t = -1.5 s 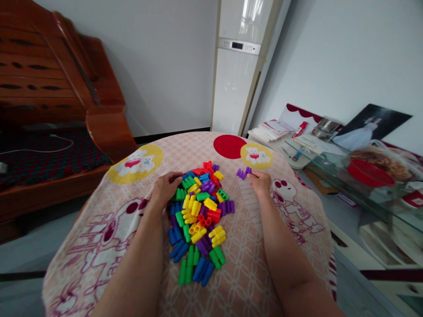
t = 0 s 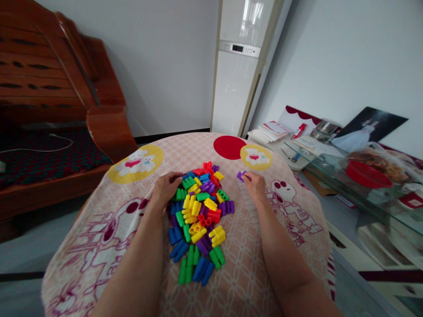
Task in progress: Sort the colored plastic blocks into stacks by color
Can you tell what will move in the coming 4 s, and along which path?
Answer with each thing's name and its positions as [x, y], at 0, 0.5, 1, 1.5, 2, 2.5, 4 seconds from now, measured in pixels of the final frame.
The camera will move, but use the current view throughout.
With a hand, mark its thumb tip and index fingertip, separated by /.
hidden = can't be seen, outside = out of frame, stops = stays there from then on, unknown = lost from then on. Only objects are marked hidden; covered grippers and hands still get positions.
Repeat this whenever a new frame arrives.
purple plastic block: hidden hidden [223, 176] [239, 176] hidden hidden hidden
purple plastic block: [230, 207] [230, 207] [230, 207] [230, 207] [230, 207] [239, 183] [252, 183]
right hand: [242, 177]/[242, 177] [220, 182]/[217, 177] [230, 178]/[227, 177] [243, 177]/[239, 179] [231, 202]/[231, 200] [240, 186]/[238, 182] [256, 185]/[251, 183]

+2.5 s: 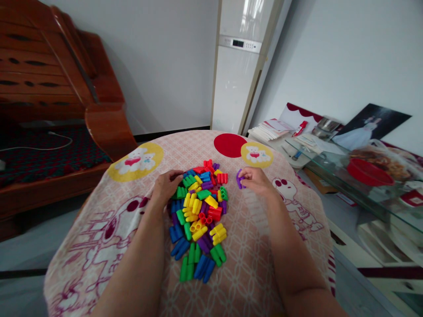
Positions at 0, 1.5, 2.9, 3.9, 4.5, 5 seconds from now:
purple plastic block: [239, 181] [253, 181] [248, 176] hidden hidden hidden
purple plastic block: [216, 166] [216, 166] [216, 166] [214, 169] [228, 171] [241, 176]
left hand: [182, 176]/[183, 173] [182, 176]/[184, 173] [200, 171]/[203, 166] [211, 170]/[213, 167] [218, 170]/[219, 168] [181, 170]/[181, 167]
right hand: [241, 184]/[239, 180] [256, 183]/[252, 181] [226, 182]/[225, 187] [222, 180]/[220, 180] [234, 173]/[234, 172] [242, 179]/[242, 182]

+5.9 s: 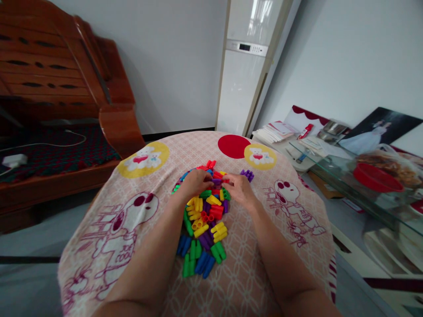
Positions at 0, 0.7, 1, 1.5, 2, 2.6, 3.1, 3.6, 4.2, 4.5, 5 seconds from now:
purple plastic block: [217, 180] [227, 175] [247, 179] [243, 179] hidden hidden hidden hidden hidden hidden hidden
purple plastic block: [226, 206] [226, 206] [226, 206] [226, 206] [224, 204] [256, 180] [254, 182] hidden hidden hidden hidden
purple plastic block: hidden hidden hidden hidden hidden hidden hidden hidden [206, 209] [210, 198] [259, 172]
purple plastic block: hidden hidden hidden hidden hidden hidden hidden hidden hidden [195, 189] [200, 178]
left hand: [212, 184]/[213, 186] [224, 180]/[225, 178] [211, 175]/[211, 172] [205, 178]/[206, 177] [214, 202]/[218, 196] [206, 182]/[207, 180] [204, 180]/[206, 179] [201, 175]/[203, 172] [196, 191]/[196, 189] [194, 186]/[197, 186] [198, 175]/[199, 173]
right hand: [223, 184]/[220, 182] [231, 177]/[232, 176] [252, 179]/[251, 180] [246, 184]/[243, 185] [227, 202]/[226, 202] [262, 177]/[259, 178] [259, 178]/[256, 179] [246, 174]/[245, 177] [206, 214]/[209, 210] [211, 195]/[215, 200] [262, 169]/[262, 173]

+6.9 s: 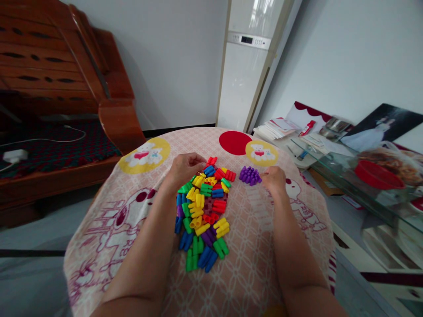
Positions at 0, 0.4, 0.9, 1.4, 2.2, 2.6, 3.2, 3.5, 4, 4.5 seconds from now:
purple plastic block: [180, 212] [180, 212] [179, 213] [181, 210] [210, 174] [221, 182] [243, 175] [242, 176] hidden hidden
left hand: [208, 166]/[205, 166] [197, 164]/[196, 163] [189, 162]/[187, 162] [187, 161]/[187, 161] [209, 178]/[209, 177] [218, 184]/[218, 184] [210, 167]/[209, 167] [204, 166]/[204, 166] [190, 161]/[189, 161] [191, 161]/[190, 161]
right hand: [262, 175]/[261, 177] [257, 171]/[258, 176] [181, 222]/[184, 227] [174, 227]/[179, 219] [214, 177]/[209, 173] [223, 181]/[221, 185] [246, 178]/[245, 180] [242, 179]/[242, 181] [209, 224]/[207, 231] [206, 221]/[207, 221]

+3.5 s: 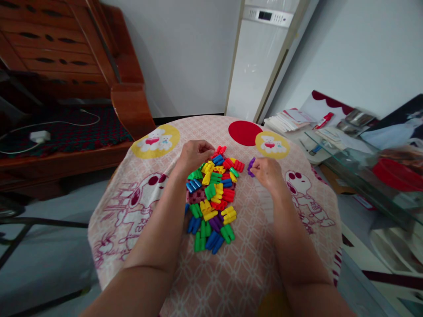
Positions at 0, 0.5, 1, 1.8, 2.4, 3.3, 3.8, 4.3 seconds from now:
purple plastic block: [214, 225] hidden hidden [262, 177] [258, 175] hidden hidden hidden
purple plastic block: [218, 222] [218, 222] [218, 222] [218, 222] [218, 222] [240, 173] [270, 175] [266, 177]
left hand: [214, 153]/[213, 154] [200, 148]/[199, 148] stops
right hand: [251, 170]/[250, 172] [217, 210]/[214, 217] [214, 207]/[215, 208] [268, 175]/[265, 177] [262, 173]/[262, 173] [240, 177]/[235, 173] [271, 172]/[271, 174] [270, 174]/[267, 175]

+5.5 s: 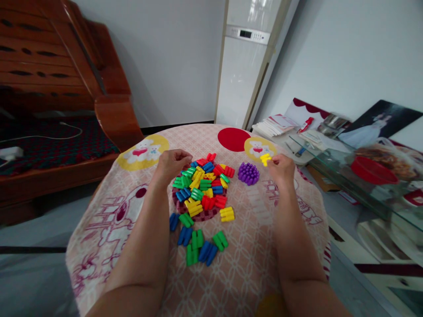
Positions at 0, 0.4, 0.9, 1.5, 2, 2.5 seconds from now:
yellow plastic block: [266, 159] [273, 169] [271, 170] [269, 171] [269, 170] [273, 168]
yellow plastic block: hidden hidden [198, 171] [200, 171] [205, 166] [207, 164]
left hand: [193, 160]/[191, 161] [195, 161]/[193, 162] [197, 171]/[199, 168] [198, 172]/[197, 171] [200, 163]/[199, 164] [205, 162]/[202, 162]
right hand: [268, 162]/[267, 162] [277, 169]/[278, 168] [259, 161]/[257, 161] [270, 173]/[270, 172] [267, 171]/[271, 173] [277, 170]/[274, 171]

